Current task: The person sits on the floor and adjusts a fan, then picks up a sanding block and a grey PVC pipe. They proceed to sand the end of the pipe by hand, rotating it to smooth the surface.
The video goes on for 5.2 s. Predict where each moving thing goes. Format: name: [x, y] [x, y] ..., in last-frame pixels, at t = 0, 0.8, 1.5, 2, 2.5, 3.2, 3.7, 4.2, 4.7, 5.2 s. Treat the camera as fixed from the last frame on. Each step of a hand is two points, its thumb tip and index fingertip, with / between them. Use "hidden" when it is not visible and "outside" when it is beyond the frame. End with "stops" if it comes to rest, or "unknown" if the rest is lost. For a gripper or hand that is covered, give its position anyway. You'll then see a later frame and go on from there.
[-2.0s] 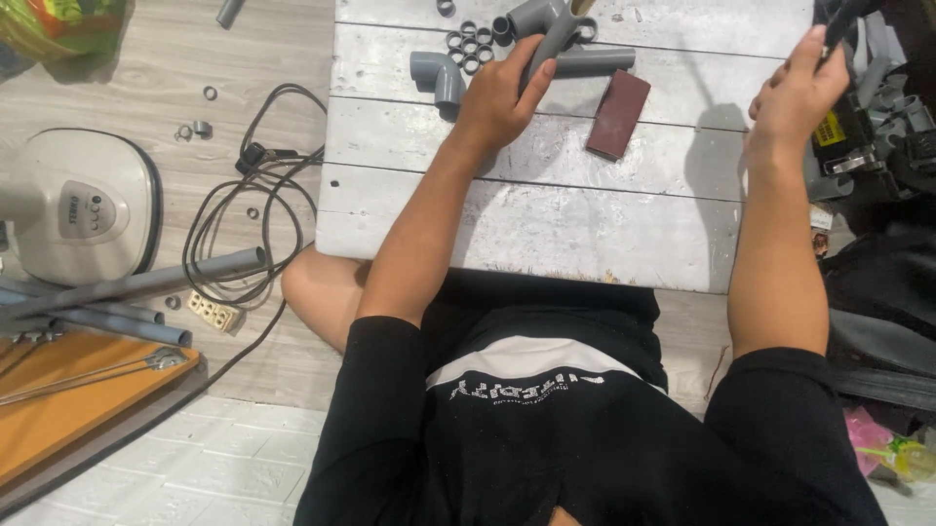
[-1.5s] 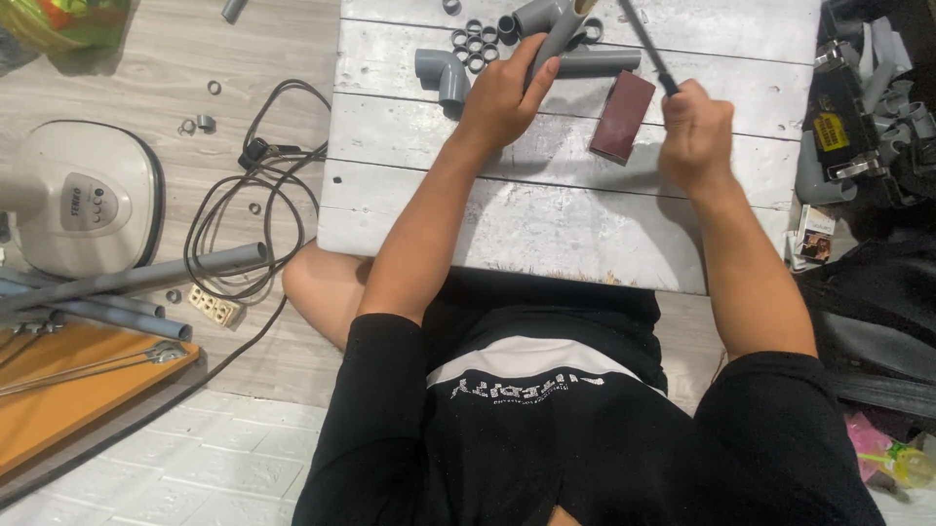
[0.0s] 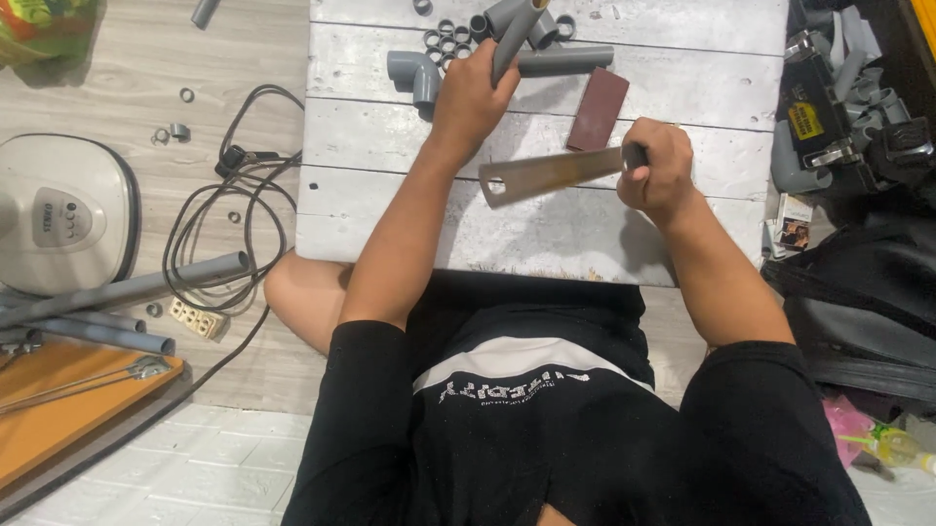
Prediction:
grey PVC pipe with angled cut end: [512, 41] [532, 51] [533, 47] [553, 52] [559, 84] [552, 90] [554, 89] [556, 92] stops
maroon sanding block: [597, 110] [597, 110] [597, 110] [608, 117] [599, 71] [588, 78] stops
hand saw with black handle: [578, 168] [549, 166] [663, 34] stops
left hand: [509, 68]/[506, 75] [525, 83]/[526, 82] [537, 73]/[527, 79] [543, 85]/[540, 69] [547, 106]/[554, 75] [549, 109]/[552, 52] [546, 111]/[561, 70] [549, 108]/[567, 71] stops
right hand: [632, 163]/[624, 147] [615, 167]/[615, 151] [670, 72]/[701, 56] [614, 118]/[643, 89] [584, 105]/[584, 92] [598, 111]/[580, 90] stops

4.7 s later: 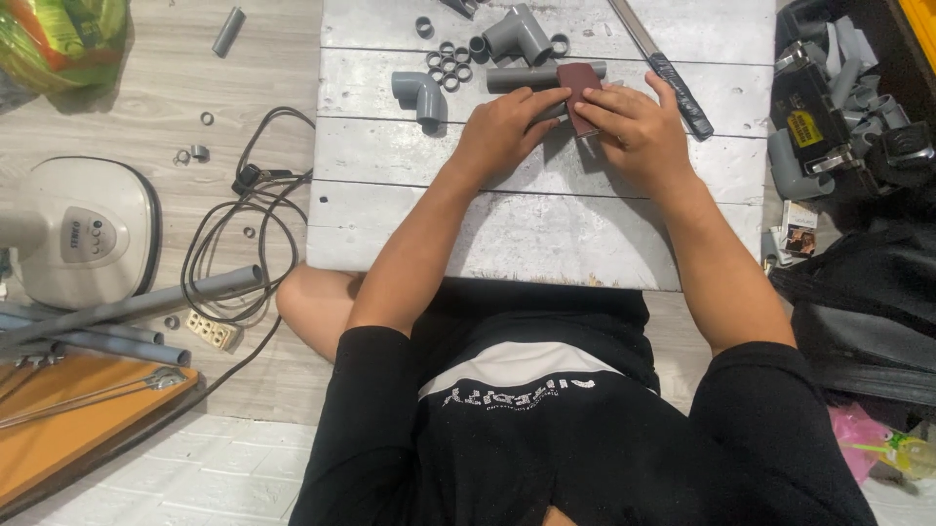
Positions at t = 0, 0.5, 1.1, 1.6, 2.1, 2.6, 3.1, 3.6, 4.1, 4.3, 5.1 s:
left hand: [551, 124]/[565, 91] [552, 125]/[563, 92] [549, 125]/[564, 91] [550, 126]/[564, 91] [549, 126]/[564, 92] [547, 125]/[564, 90] [549, 122]/[563, 88] [548, 122]/[563, 89] [549, 122]/[565, 87] [550, 122]/[564, 89] [551, 124]/[561, 61]

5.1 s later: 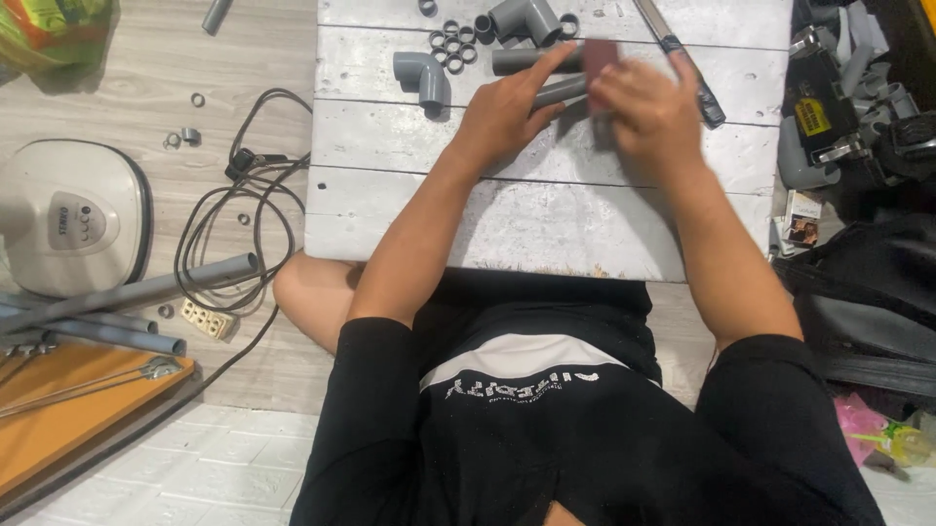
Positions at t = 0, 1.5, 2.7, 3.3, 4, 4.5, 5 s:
maroon sanding block: [601, 76] [620, 68] [620, 69] [619, 69] [618, 71] [611, 72] [605, 75]
right hand: [617, 105]/[593, 86] [630, 106]/[611, 77] [628, 105]/[610, 77] [628, 105]/[609, 78] [626, 107]/[608, 79] [621, 110]/[601, 81] [615, 112]/[595, 80]

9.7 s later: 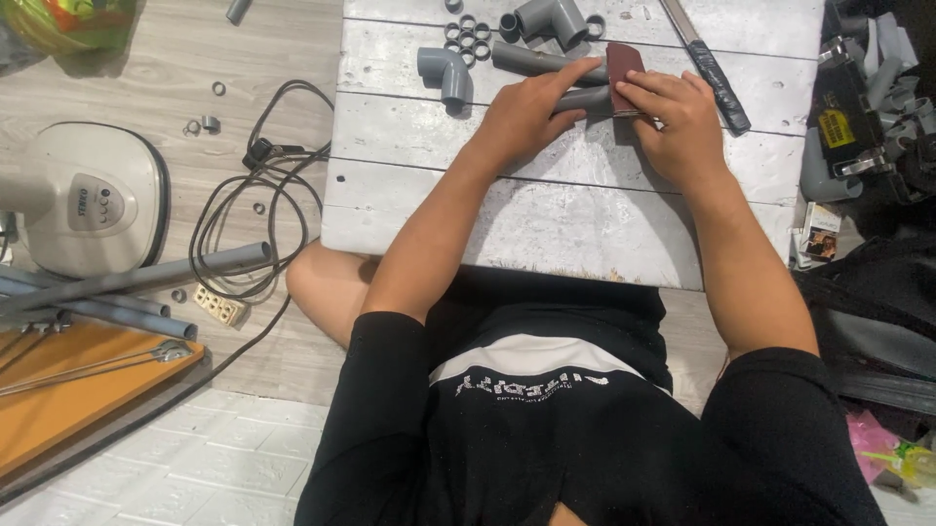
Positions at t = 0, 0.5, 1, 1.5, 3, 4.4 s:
grey PVC pipe with angled cut end: [586, 98] [587, 103] [583, 99] [572, 102] [562, 101] [563, 100]
maroon sanding block: [626, 79] [626, 82] [620, 78] [615, 86] stops
left hand: [574, 117]/[595, 60] [577, 121]/[593, 67] [576, 119]/[589, 68] [566, 122]/[578, 63] [556, 121]/[567, 58] [556, 123]/[566, 60]
right hand: [638, 117]/[617, 87] [639, 120]/[618, 90] [634, 119]/[612, 89] [628, 119]/[609, 92] [612, 122]/[596, 96] [621, 119]/[602, 93]

